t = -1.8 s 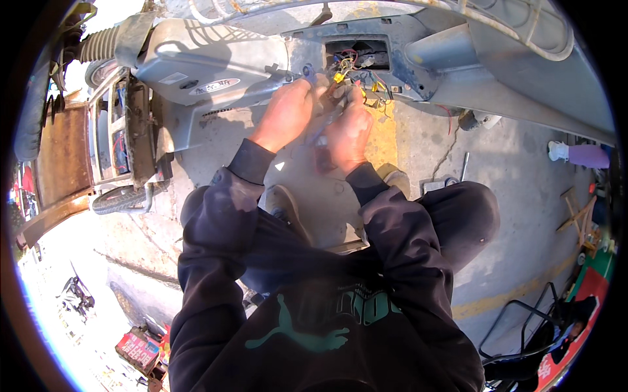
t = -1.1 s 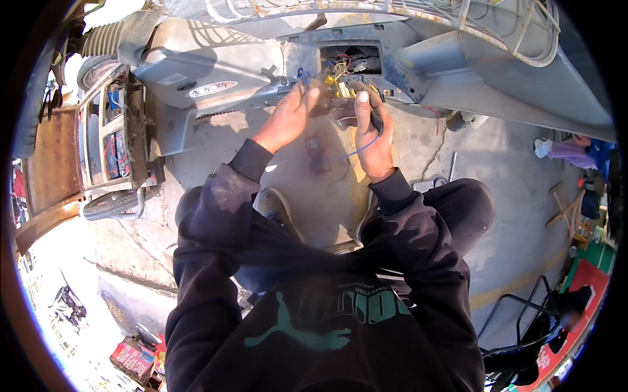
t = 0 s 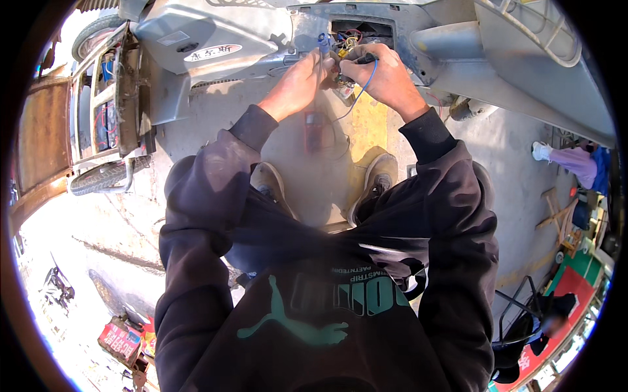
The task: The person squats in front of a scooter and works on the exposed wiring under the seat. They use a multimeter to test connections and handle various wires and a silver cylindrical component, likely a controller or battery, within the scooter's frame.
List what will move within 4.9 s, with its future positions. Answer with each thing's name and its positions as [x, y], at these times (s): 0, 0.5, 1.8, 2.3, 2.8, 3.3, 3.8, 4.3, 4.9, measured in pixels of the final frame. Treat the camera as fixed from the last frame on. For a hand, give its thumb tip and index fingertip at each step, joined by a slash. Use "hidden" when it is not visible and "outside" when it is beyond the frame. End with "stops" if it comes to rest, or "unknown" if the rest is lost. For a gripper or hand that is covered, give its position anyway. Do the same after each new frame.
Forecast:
black test probe with blue lead: [363, 59] [368, 61] [370, 62] [367, 75] [375, 84] [381, 83] [375, 69] [365, 66] [369, 67]
right hand: [344, 68]/[353, 64] [349, 70]/[356, 58] [350, 69]/[356, 61] [350, 78]/[354, 68] [357, 85]/[362, 78] [356, 80]/[355, 74] [352, 74]/[359, 68] [345, 73]/[357, 62] [349, 74]/[359, 62]

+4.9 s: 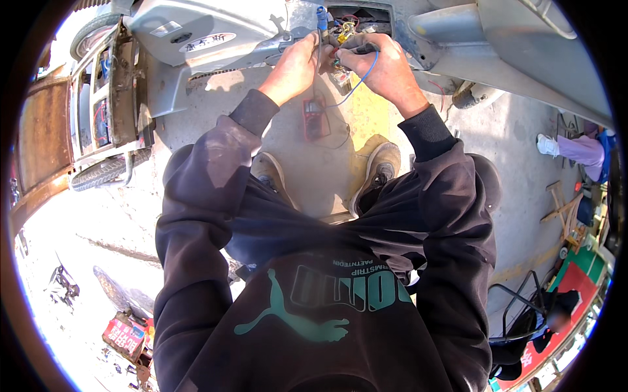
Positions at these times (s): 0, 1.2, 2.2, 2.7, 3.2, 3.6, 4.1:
blue test clip probe: [322, 19] [308, 20] [275, 38] [288, 46] [294, 45] [300, 43] [307, 42]
black test probe with blue lead: [363, 49] hidden hidden hidden hidden hidden [327, 76]
bundle of colored wires with connectors: [341, 41] [348, 46] [344, 47] [346, 48] stops
left hand: [325, 47]/[328, 47] [319, 46]/[322, 45] [300, 55]/[299, 48] [309, 58]/[309, 53] [312, 57]/[306, 57] [326, 57]/[319, 55] [327, 49]/[321, 63]
right hand: [343, 56]/[353, 44] [319, 71]/[328, 62] [318, 70]/[328, 59] [317, 72]/[326, 66] [315, 75]/[319, 66] [315, 72]/[324, 62] [324, 68]/[328, 68]

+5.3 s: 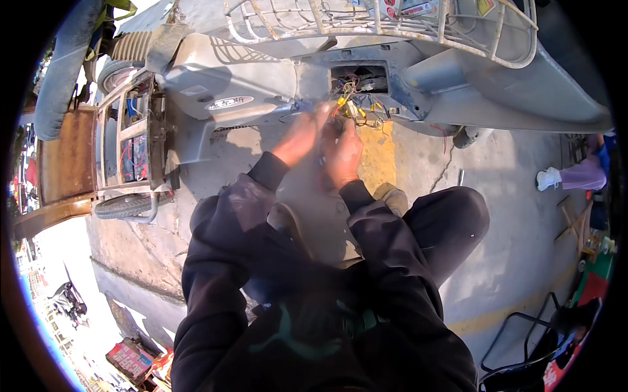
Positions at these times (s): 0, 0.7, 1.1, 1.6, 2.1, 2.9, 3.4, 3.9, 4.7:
blue test clip probe: [306, 105] [307, 109] [299, 108] [304, 108] [355, 108] [352, 149] [349, 141] hidden hidden
black test probe with blue lead: hidden [386, 103] [375, 100] [361, 106] [354, 119] [357, 161] [353, 151] [344, 140] [339, 129]
left hand: [327, 104]/[333, 107] [334, 104]/[335, 122] [329, 103]/[333, 116] [333, 112]/[337, 111] [334, 119]/[338, 105] [329, 124]/[333, 109] [336, 123]/[343, 111] [333, 123]/[338, 110] [343, 132]/[347, 108]
right hand: [329, 128]/[337, 120] [369, 103]/[369, 109] [357, 99]/[360, 112] [350, 112]/[352, 99] [344, 115]/[349, 107] [358, 154]/[352, 134] [361, 144]/[354, 129] [356, 135]/[346, 122] [351, 135]/[347, 119]

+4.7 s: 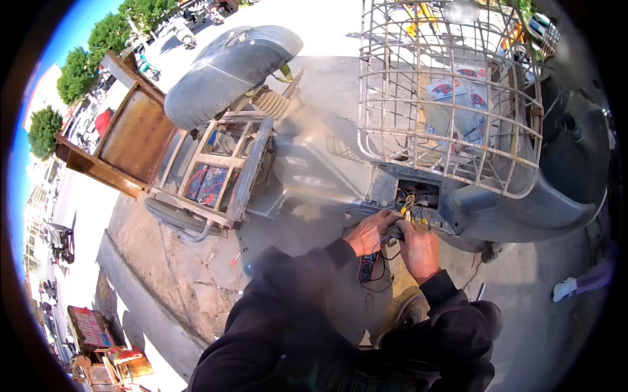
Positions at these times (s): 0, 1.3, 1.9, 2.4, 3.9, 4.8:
blue test clip probe: hidden [378, 205] [378, 204] [382, 205] [403, 197] [397, 204]
black test probe with blue lead: [395, 233] [429, 232] [418, 228] [409, 223] [420, 225] [429, 224]
left hand: [396, 237]/[404, 218] [383, 215]/[389, 213] [384, 214]/[390, 213] [385, 216]/[389, 212] [398, 214]/[394, 212] [392, 221]/[394, 217]
right hand: [403, 240]/[404, 227] [408, 228]/[405, 230] [400, 228]/[406, 222] [398, 228]/[407, 221] [409, 225]/[412, 216] [415, 224]/[418, 220]

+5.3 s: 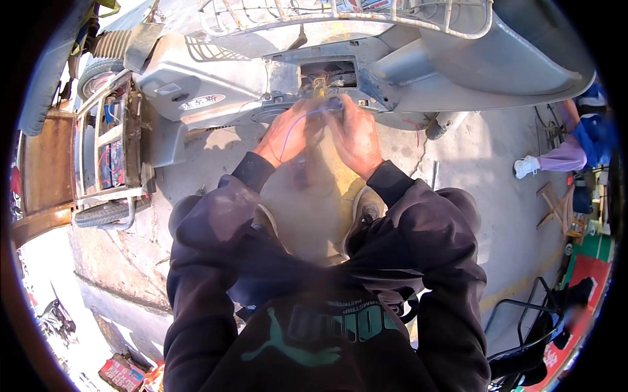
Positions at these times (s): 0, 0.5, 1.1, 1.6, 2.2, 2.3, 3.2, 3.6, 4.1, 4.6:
blue test clip probe: [334, 103] [365, 138] hidden hidden hidden hidden hidden hidden hidden hidden
black test probe with blue lead: [337, 112] [372, 148] [350, 166] hidden hidden hidden hidden hidden hidden hidden
bundle of colored wires with connectors: [319, 88] [332, 99] [322, 88] [322, 96] [330, 97] stops
left hand: [319, 120]/[324, 97] [319, 118]/[312, 103] [298, 95]/[289, 90] [297, 88]/[285, 80] [301, 101]/[290, 89] [300, 102]/[290, 89] [305, 131]/[300, 126] [305, 142]/[306, 137] [311, 156]/[311, 148] [317, 161]/[319, 151]
right hand: [330, 113]/[338, 104] [360, 152]/[363, 145] [341, 170]/[347, 159] [340, 114]/[336, 112] [360, 118]/[350, 122] [359, 117]/[349, 123] [357, 117]/[348, 123] [360, 116]/[350, 122] [353, 130]/[344, 135] [321, 145]/[332, 138]

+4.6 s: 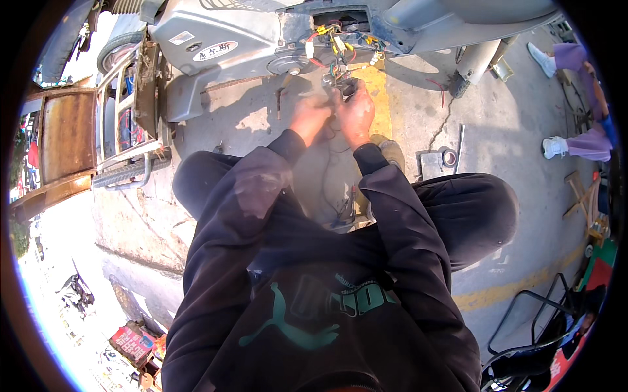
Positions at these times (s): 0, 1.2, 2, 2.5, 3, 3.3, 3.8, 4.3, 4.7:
bundle of colored wires with connectors: [338, 47] [340, 49] [344, 47] [348, 48] [349, 45] [347, 47] [338, 42] [335, 37] [320, 39]
silver controller box: [336, 93] [336, 91] [338, 86] [338, 85] [345, 82] [340, 83] [334, 93] [314, 91] [323, 89]
left hand: [332, 109]/[334, 100] [345, 97]/[332, 86] [341, 92]/[334, 83] [332, 92]/[330, 81] [346, 89]/[341, 74] [343, 87]/[330, 78] [316, 77]/[334, 76] [304, 77]/[316, 76] [316, 77]/[322, 73]
right hand: [334, 90]/[346, 85] [378, 91]/[381, 87] [341, 77]/[344, 79] [337, 83]/[347, 90] [360, 58]/[364, 62] [350, 76]/[356, 74] [364, 88]/[356, 93] [315, 94]/[323, 85] [313, 97]/[336, 84]

